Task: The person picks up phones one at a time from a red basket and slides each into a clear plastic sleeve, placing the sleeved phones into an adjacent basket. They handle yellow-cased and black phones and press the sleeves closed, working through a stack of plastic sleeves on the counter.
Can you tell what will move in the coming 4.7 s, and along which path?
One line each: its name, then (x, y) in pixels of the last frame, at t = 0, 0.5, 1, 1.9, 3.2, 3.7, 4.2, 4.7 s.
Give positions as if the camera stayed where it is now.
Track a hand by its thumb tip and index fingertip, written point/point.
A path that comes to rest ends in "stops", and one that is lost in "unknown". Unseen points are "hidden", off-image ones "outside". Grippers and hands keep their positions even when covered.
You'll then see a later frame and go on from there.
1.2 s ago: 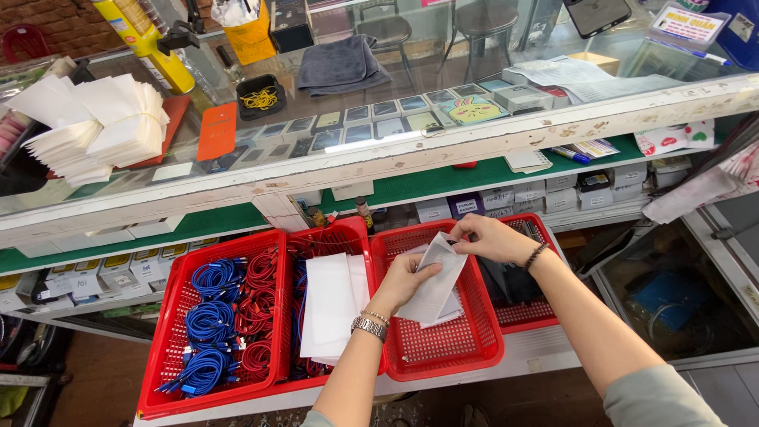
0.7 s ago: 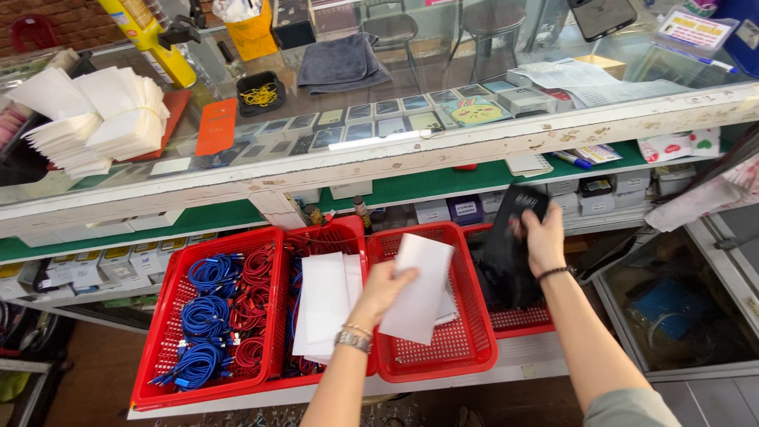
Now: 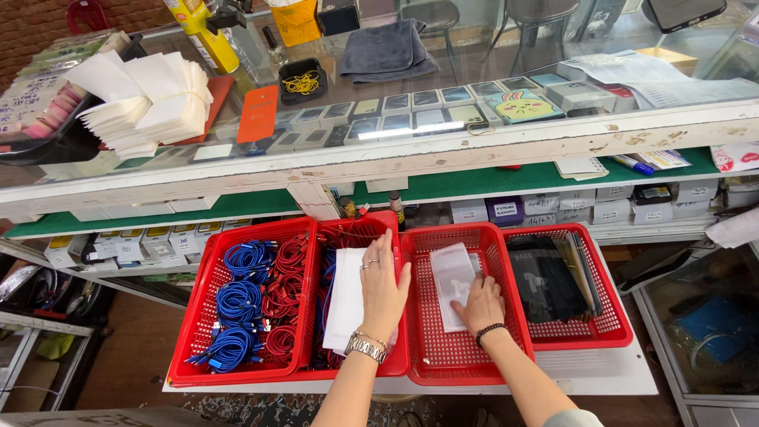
white translucent sleeve: (454, 285) (446, 273) (468, 283) (361, 288) (361, 288) hidden hidden hidden
black phone panel: hidden hidden (489, 227) (543, 284) (543, 284) hidden hidden hidden
white translucent sleeve: hidden (477, 310) (477, 310) (454, 287) (470, 287) (376, 278) (364, 287) (364, 287)
black phone panel: hidden hidden hidden hidden (504, 218) (533, 277) (545, 291) (545, 291)
left hand: (407, 265)/(385, 231) (448, 255)/(455, 257) (473, 265)/(478, 266) (409, 266)/(389, 234) (479, 269)/(482, 271) (380, 261)/(356, 239) (400, 264)/(377, 229) (416, 258)/(399, 229)
right hand: (453, 300)/(477, 273) (483, 235)/(480, 226) (502, 213)/(497, 202) (443, 299)/(476, 273) (521, 194)/(520, 180) (531, 255)/(547, 227) (507, 254)/(502, 230) (453, 288)/(464, 271)

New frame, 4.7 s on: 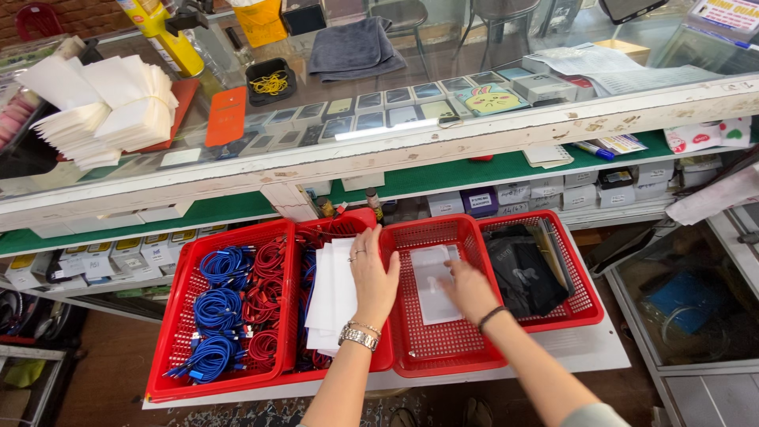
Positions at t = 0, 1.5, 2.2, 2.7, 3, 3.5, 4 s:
white translucent sleeve: (435, 283) (463, 282) (350, 285) (337, 288) stops
black phone panel: hidden (502, 218) (528, 274) stops
white translucent sleeve: hidden hidden (441, 285) (441, 281) (435, 255) (448, 265) (464, 267)
left hand: (397, 253)/(378, 226) (482, 267)/(481, 270) (351, 258)/(313, 225) (390, 260)/(368, 229) (427, 240)/(425, 225) (461, 257)/(459, 253) (472, 258)/(465, 266)
right hand: (435, 281)/(445, 263) (519, 188)/(516, 181) (476, 259)/(480, 244) (442, 291)/(467, 276) (448, 276)/(448, 267) (475, 234)/(470, 226) (489, 219)/(487, 222)

